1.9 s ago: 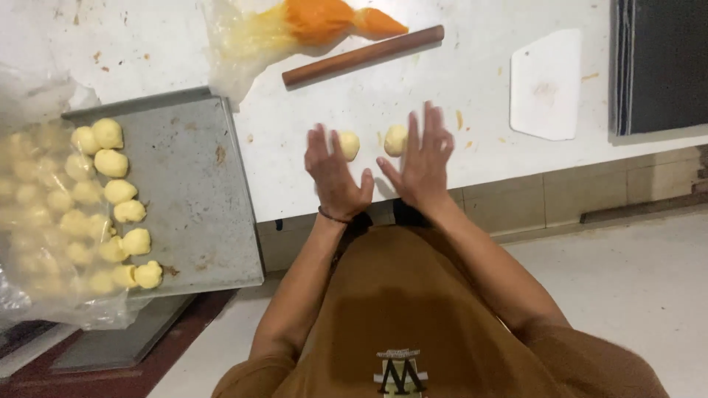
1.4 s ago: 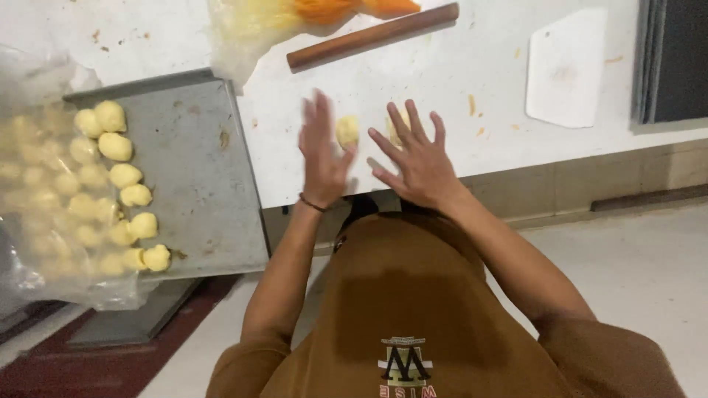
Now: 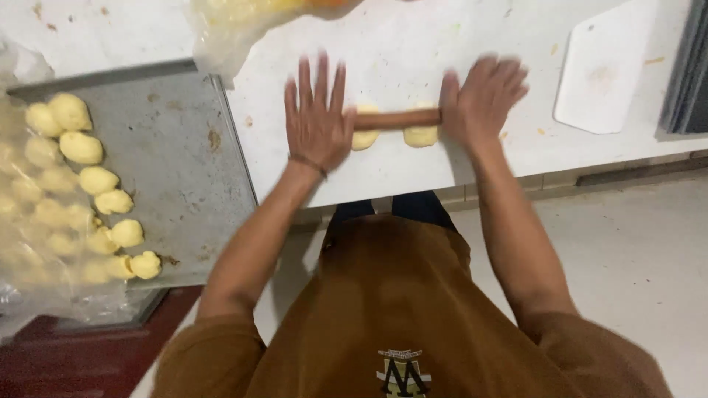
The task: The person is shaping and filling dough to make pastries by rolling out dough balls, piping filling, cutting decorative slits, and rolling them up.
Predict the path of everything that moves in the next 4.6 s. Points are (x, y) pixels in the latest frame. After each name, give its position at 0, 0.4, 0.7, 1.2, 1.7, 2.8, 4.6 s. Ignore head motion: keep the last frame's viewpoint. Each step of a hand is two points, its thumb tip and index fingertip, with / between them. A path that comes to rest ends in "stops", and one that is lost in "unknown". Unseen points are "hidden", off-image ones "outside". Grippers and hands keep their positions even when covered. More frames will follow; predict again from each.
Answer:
wooden rolling pin: (393, 119) (391, 96) (395, 126) (397, 91) (392, 133) (393, 102) (391, 114)
left hand: (351, 109)/(339, 66) (344, 85)/(325, 72) (353, 121)/(334, 127) (349, 72)/(330, 64) (343, 125)/(327, 128) (348, 59)/(322, 20) (347, 63)/(320, 27)
right hand: (447, 81)/(483, 69) (442, 73)/(459, 77) (450, 105)/(464, 118) (450, 64)/(467, 69) (439, 111)/(455, 120) (438, 50)/(471, 20) unknown

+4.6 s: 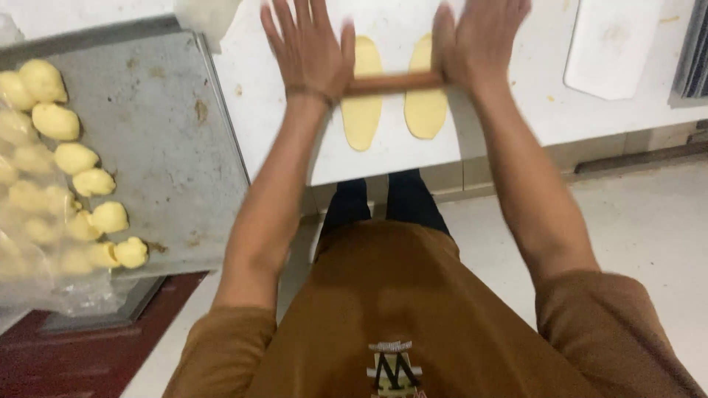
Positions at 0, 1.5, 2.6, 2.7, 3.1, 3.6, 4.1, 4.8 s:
yellow dough piece: (362, 95) (362, 95) (362, 95) (362, 95) (362, 95) (362, 95) (362, 95) (357, 118)
yellow dough piece: (426, 91) (421, 92) (471, 58) (454, 70) (445, 93) (445, 97) (428, 112) (428, 112)
wooden rolling pin: (395, 82) hidden outside stops

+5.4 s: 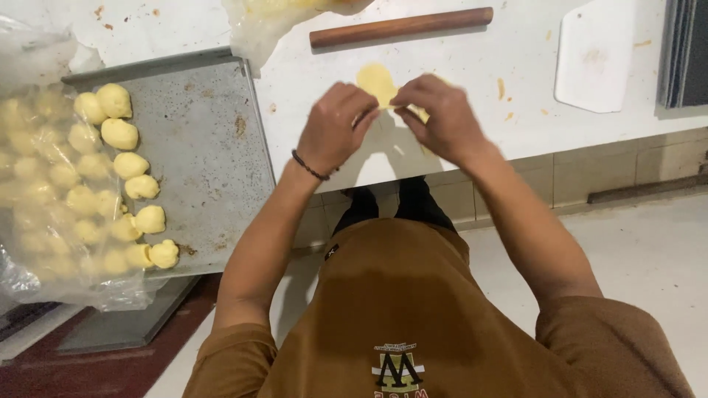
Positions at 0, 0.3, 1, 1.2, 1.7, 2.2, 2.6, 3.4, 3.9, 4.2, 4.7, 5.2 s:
yellow dough piece: (377, 86) (381, 116) (383, 116) (383, 115) (382, 128) (382, 126) (385, 123) (378, 126) stops
piping bag of orange filling: (299, 6) (299, 6) (299, 6) (299, 6) (299, 6) (299, 6) (299, 6) (299, 6) (299, 6) outside outside (473, 97)
left hand: (379, 112)/(377, 108) (379, 148)/(380, 148) (390, 173)/(393, 154) (392, 182)/(398, 159) (364, 101)/(367, 95) (370, 109)/(381, 95) (367, 89)/(363, 95) (373, 164)/(367, 125) (378, 140)/(373, 121) outside outside (675, 156)/(661, 154)
right hand: (401, 112)/(394, 108) (401, 145)/(400, 149) (399, 180)/(393, 161) (397, 188)/(389, 170) (377, 101)/(385, 95) (391, 97)/(389, 94) (386, 87)/(386, 85) (395, 167)/(397, 132) (417, 95)/(418, 69) (349, 24)/outside outside (441, 61)/(448, 59)

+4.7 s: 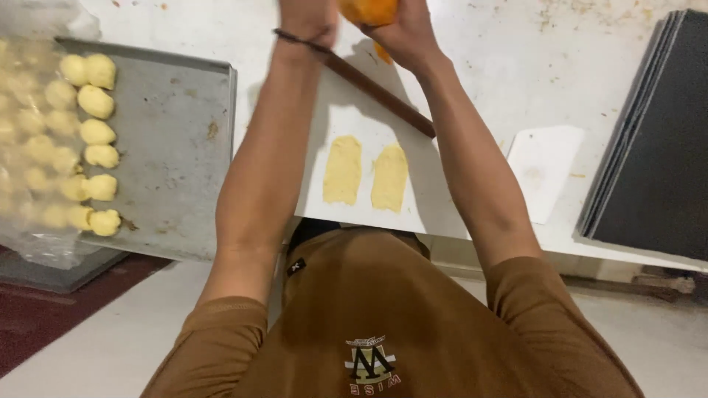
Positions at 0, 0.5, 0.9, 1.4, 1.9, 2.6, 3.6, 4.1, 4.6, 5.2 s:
piping bag of orange filling: (367, 9) (386, 235) (376, 253) (391, 206) (400, 206) (355, 192) (380, 200) (405, 63) (382, 61) (382, 61)
left hand: (349, 35)/(372, 37) (498, 336)/(498, 325) (427, 340)/(415, 358) (432, 271)/(429, 283) (436, 267)/(431, 278) (383, 247)/(385, 260) (378, 257)/(382, 268) unknown
right hand: (383, 25)/outside (406, 152)/(412, 152) (408, 205)/(402, 216) (419, 176)/(403, 180) (433, 180)/(408, 185) (384, 157)/(361, 170) (403, 152)/(383, 169) (427, 85)/(443, 75) (441, 134)/(438, 118) (414, 167)/(407, 152)

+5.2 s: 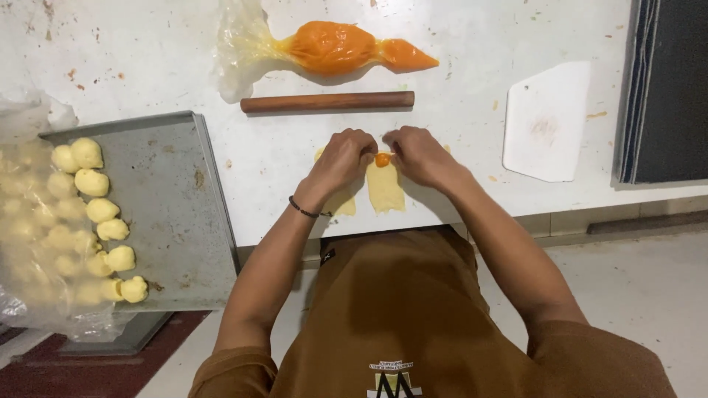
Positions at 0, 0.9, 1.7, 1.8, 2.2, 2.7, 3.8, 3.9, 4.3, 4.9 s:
left hand: (369, 156)/(374, 153) (373, 190)/(376, 188) (381, 182)/(378, 182) (388, 191)/(387, 187) (377, 189)/(373, 172) (377, 178)/(377, 177) (317, 156)/(318, 156) (321, 170)/(320, 171) (314, 188)/(316, 187) (315, 185)/(314, 182)
right hand: (396, 154)/(385, 141) (408, 180)/(405, 181) (394, 185)/(398, 184) (390, 191)/(392, 186) (395, 186)/(401, 166) (400, 179)/(400, 176) (345, 152)/(341, 150) (347, 168)/(345, 166) (360, 184)/(355, 182) (363, 182)/(366, 180)

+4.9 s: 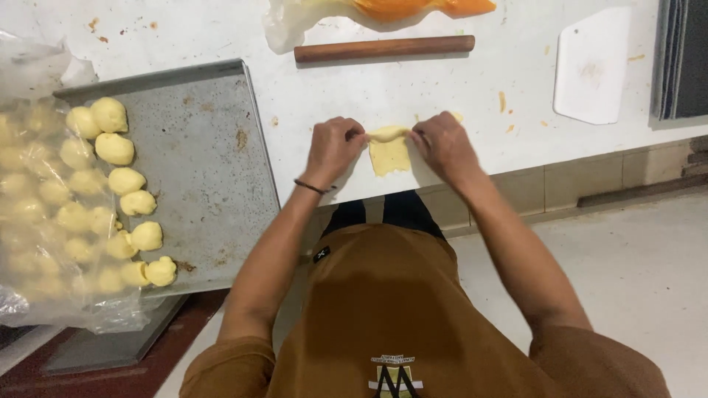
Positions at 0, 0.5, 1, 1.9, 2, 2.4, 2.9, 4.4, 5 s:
white plastic dough scraper: (592, 66) (592, 66) (592, 66) (592, 66) (592, 72) (558, 126) (487, 179) (380, 173) (393, 175)
left hand: (367, 141)/(365, 138) (381, 152)/(377, 147) (376, 133)/(373, 123) (395, 186)/(385, 149) (413, 184)/(407, 149) (570, 166)/(526, 131) (506, 174)/(474, 166) (387, 191)/(389, 194) (401, 192)/(399, 194)
right hand: (412, 138)/(414, 136) (396, 146)/(404, 141) (398, 128)/(401, 123) (506, 127)/(545, 98) (527, 124)/(572, 96) (554, 164)/(599, 140) (529, 209)/(523, 195) (386, 243)/(384, 187) (409, 255)/(403, 185)

